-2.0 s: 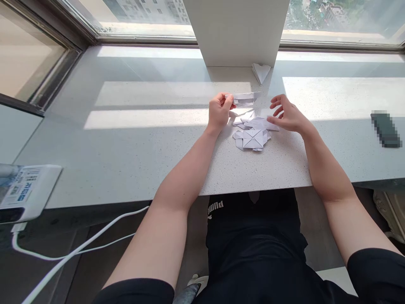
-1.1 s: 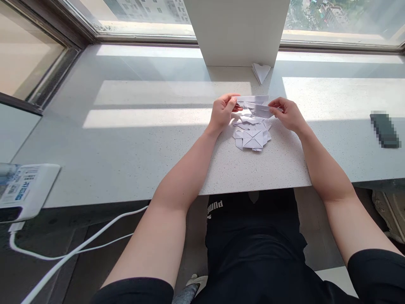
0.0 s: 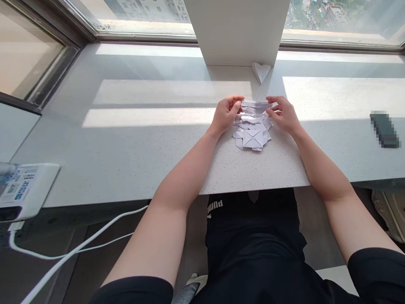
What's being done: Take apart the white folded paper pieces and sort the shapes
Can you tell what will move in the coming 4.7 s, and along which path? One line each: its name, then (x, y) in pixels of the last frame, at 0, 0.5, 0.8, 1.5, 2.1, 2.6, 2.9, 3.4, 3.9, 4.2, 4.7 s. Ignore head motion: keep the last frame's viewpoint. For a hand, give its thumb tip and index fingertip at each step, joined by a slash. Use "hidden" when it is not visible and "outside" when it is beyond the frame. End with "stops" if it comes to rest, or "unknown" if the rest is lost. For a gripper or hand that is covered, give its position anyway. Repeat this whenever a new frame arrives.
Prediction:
white folded paper boat stack: (256, 106) (250, 101) (250, 101) (245, 97) (246, 97) (256, 105) (258, 108) stops
white folded paper boat: hidden (242, 124) (242, 124) (242, 124) (249, 125) (256, 109) (258, 110) hidden hidden hidden hidden
white paper square with X fold: (253, 139) (252, 139) (262, 133) (267, 136) (269, 144) stops
left hand: (245, 98)/(243, 100) (238, 94)/(238, 97) (238, 94)/(238, 96) (236, 87)/(236, 92) (234, 88)/(235, 93) (243, 102)/(244, 100) (243, 108)/(247, 106) (246, 110)/(249, 107) (247, 107)/(247, 108) (245, 109)/(248, 107) (242, 109)/(247, 107)
right hand: (263, 110)/(262, 100) (247, 150)/(242, 136) (257, 137)/(250, 129) (254, 124)/(255, 129) (261, 124)/(260, 122) (269, 111)/(269, 109) (270, 109)/(270, 106) (267, 109)/(269, 100) (270, 108)/(270, 101) (267, 109)/(268, 98) (268, 108)/(268, 102)

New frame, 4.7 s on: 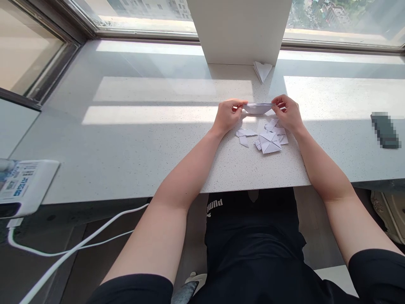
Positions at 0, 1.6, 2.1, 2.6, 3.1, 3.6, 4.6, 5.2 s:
white folded paper boat stack: (258, 108) (293, 78) (291, 73) stops
white folded paper pants: (271, 125) (271, 125) (271, 125) (271, 125) (271, 125) (275, 121) (248, 94) (255, 100)
white folded paper pants: (244, 135) (244, 135) (244, 135) (244, 135) (244, 135) (244, 135) (245, 137) (256, 109)
left hand: (242, 108)/(247, 106) (244, 109)/(244, 103) (244, 109)/(243, 105) (244, 109)/(243, 104) (250, 111)/(247, 110) (256, 116)/(256, 113) (248, 92)/(244, 100) (258, 103)/(252, 107)
right hand: (269, 107)/(268, 101) (306, 76)/(309, 70) (307, 77)/(307, 62) (295, 78)/(299, 79) (273, 123)/(268, 119) (269, 121)/(273, 117) (241, 138)/(241, 133) (255, 105)/(262, 108)

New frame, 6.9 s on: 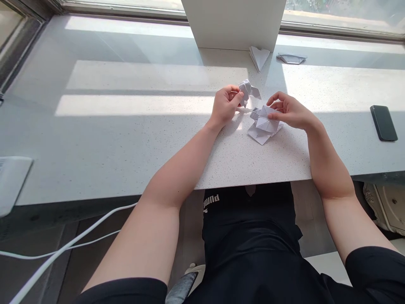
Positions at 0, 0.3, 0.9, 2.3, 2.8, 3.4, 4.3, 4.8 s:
white folded paper pants: (248, 90) (248, 91) (250, 92) (256, 104) (257, 103) (257, 104) (277, 86) (299, 76)
white folded paper pants: (257, 114) (259, 112) (264, 114) (257, 105) hidden hidden hidden hidden
left hand: (249, 89)/(240, 95) (248, 88)/(241, 95) (250, 90)/(241, 95) (255, 101)/(252, 103) (259, 105)/(247, 105) (256, 109)/(248, 106) (254, 104)/(246, 100) (251, 104)/(248, 100)
right hand: (260, 117)/(268, 107) (262, 121)/(262, 108) (259, 112)/(265, 111) (252, 102)/(257, 94) (253, 101)/(256, 97) (254, 105)/(257, 98) (277, 88)/(282, 86) (308, 81)/(308, 73)

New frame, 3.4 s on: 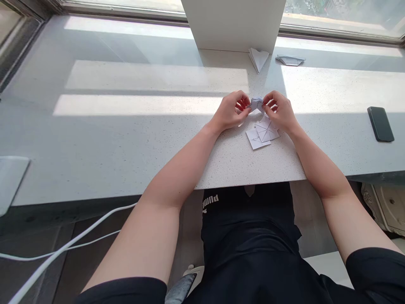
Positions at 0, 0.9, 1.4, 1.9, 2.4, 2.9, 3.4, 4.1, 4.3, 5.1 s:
white folded paper pants: (256, 105) (276, 87) (298, 77) stops
white paper square with X fold: (267, 132) (267, 132) (267, 132) (267, 132) (267, 132) (267, 132) (267, 132) (267, 132) (262, 131) (267, 120)
white folded paper square: (272, 122) (272, 122) (272, 122) (272, 122) (272, 122) (274, 117) (270, 112) (253, 96) (251, 96) (256, 96)
left hand: (255, 110)/(247, 107) (253, 104)/(246, 101) (251, 104)/(247, 101) (251, 104)/(247, 101) (251, 107)/(248, 105) (251, 111)/(249, 107) (254, 110)/(250, 107) (254, 96)/(241, 104) (252, 93)/(238, 102) (250, 94)/(239, 102)
right hand: (254, 106)/(256, 99) (276, 89)/(281, 87) (307, 82)/(306, 75) (305, 76)/(303, 76) (272, 121)/(273, 114) (271, 124)/(271, 113) (268, 114)/(273, 105) (255, 115)/(259, 107) (260, 131)/(258, 119) (259, 125)/(266, 115)

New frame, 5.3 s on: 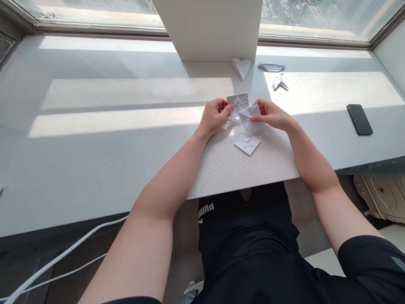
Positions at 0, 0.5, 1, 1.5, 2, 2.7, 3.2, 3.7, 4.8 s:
white paper square with X fold: (250, 117) (245, 107) (237, 105) (237, 105) (237, 108) hidden hidden hidden hidden
white folded paper square: (247, 144) (247, 144) (247, 144) (247, 136) (249, 110) (246, 112) (244, 110) (244, 110) (247, 105)
left hand: (238, 103)/(228, 111) (239, 104)/(232, 115) (235, 102)/(228, 111) (234, 102)/(224, 111) (243, 109)/(234, 117) (243, 110)/(237, 117) (238, 109)/(238, 113) (243, 108)/(237, 115) (238, 107)/(235, 112)
right hand: (244, 121)/(252, 113) (241, 105)/(247, 103) (241, 124)/(246, 113) (248, 139)/(250, 128) (242, 112)/(254, 108) (242, 113)/(250, 101) (246, 106)/(252, 104) (245, 110)/(251, 108) (247, 101)/(254, 102)

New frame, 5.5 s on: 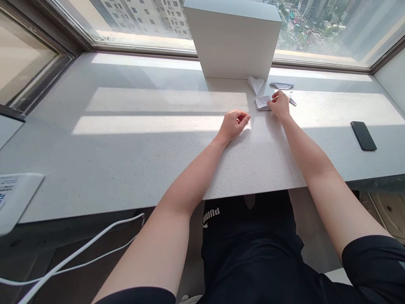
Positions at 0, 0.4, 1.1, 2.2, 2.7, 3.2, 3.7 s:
white folded paper boat stack: (282, 86) (282, 86) (282, 86) (282, 86) (281, 87) (263, 96) (248, 119)
white folded paper pants: (291, 99) (291, 99) (291, 99) (291, 99) (289, 100) (273, 107) (274, 131)
white folded paper square: (263, 103) (263, 104) (263, 104) (263, 104) (263, 104) (258, 108) (244, 138)
left hand: (249, 117)/(248, 121) (247, 117)/(247, 121) (248, 126)/(251, 127) (246, 123)/(246, 128) (245, 121)/(244, 128) (244, 120)/(243, 123) (254, 125)/(249, 115)
right hand: (269, 105)/(270, 98) (272, 103)/(274, 102) (258, 127)/(261, 125) (295, 83)/(297, 86) (292, 72)/(291, 81) (259, 99)/(259, 96) (250, 96)/(249, 92)

